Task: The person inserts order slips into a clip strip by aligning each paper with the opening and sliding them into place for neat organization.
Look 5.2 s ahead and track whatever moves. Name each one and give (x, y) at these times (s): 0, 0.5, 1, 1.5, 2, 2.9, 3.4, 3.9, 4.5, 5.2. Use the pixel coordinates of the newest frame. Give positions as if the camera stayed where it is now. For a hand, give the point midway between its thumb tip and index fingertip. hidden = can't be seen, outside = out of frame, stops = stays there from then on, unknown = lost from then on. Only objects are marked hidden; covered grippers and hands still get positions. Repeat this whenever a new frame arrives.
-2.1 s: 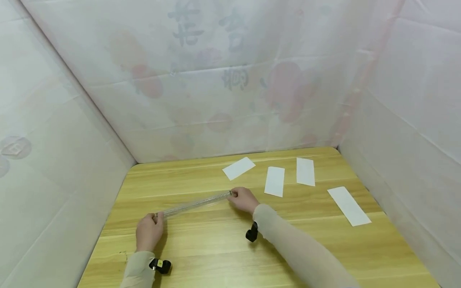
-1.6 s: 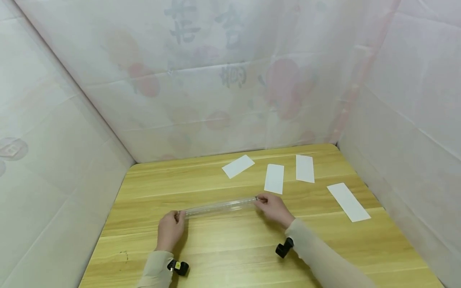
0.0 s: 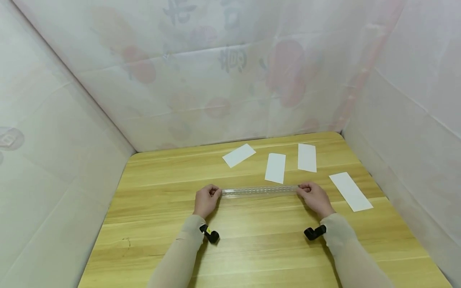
white paper order slip: (351, 191) (351, 191) (351, 191) (351, 191) (351, 191) (339, 190) (338, 189) (335, 189) (322, 183) (255, 196)
right hand: (306, 188) (306, 189) (307, 188) (322, 186) (369, 192) (352, 196) (351, 197) (349, 198) (327, 186) (262, 201)

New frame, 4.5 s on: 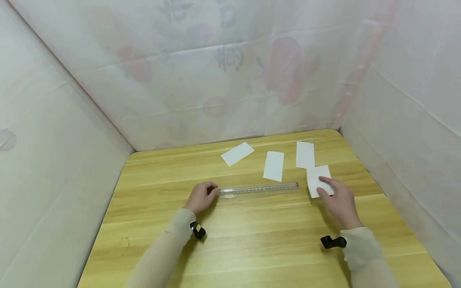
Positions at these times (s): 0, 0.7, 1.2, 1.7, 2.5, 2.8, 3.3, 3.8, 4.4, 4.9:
white paper order slip: (320, 182) (253, 195) (241, 205) (234, 213) (230, 215) (231, 213) (231, 212) (233, 212) (230, 211) (228, 210)
right hand: (325, 184) (261, 199) (254, 208) (246, 217) (241, 218) (242, 218) (242, 216) (243, 215) (241, 209) (243, 211)

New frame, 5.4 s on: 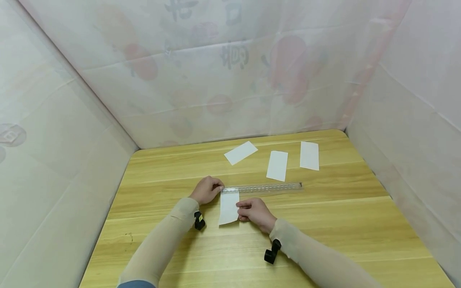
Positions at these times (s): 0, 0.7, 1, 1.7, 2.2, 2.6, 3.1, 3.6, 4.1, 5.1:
white paper order slip: (229, 207) (232, 206) (233, 207) (235, 207) (237, 207) (237, 209) (237, 207) (236, 206) (237, 202) (240, 201)
right hand: (244, 210) (247, 209) (248, 209) (250, 209) (252, 205) (252, 211) (252, 211) (250, 207) (252, 207) (255, 205)

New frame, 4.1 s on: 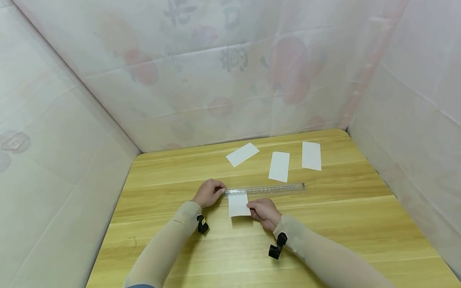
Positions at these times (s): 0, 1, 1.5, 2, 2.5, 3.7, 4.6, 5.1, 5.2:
white paper order slip: (239, 204) (243, 202) (246, 201) (245, 205) (245, 205) (250, 205) (255, 204) (259, 204) (259, 204)
right hand: (255, 208) (257, 206) (260, 205) (258, 204) (257, 205) (262, 204) (267, 204) (271, 204) (271, 204)

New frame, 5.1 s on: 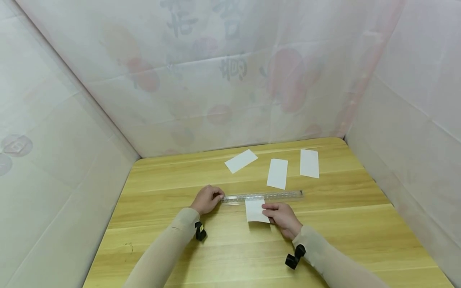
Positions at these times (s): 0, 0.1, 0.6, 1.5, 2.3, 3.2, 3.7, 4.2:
white paper order slip: (256, 210) (257, 210) (259, 209) (259, 214) (260, 214) (263, 213) (265, 212) (268, 211)
right hand: (269, 210) (269, 210) (271, 210) (271, 211) (270, 213) (274, 211) (276, 211) (279, 210)

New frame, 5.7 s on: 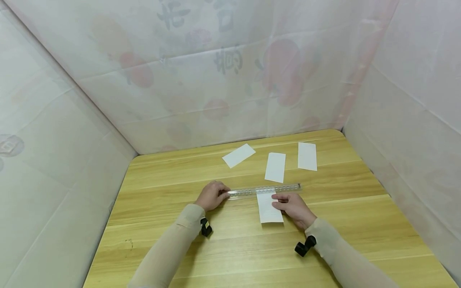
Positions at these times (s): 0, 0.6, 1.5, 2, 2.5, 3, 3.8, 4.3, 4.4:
white paper order slip: (269, 206) (271, 206) (275, 206) (277, 206) (279, 206) (281, 205) stops
right hand: (279, 201) (281, 201) (285, 200) (287, 200) (289, 200) (292, 199) (298, 207) stops

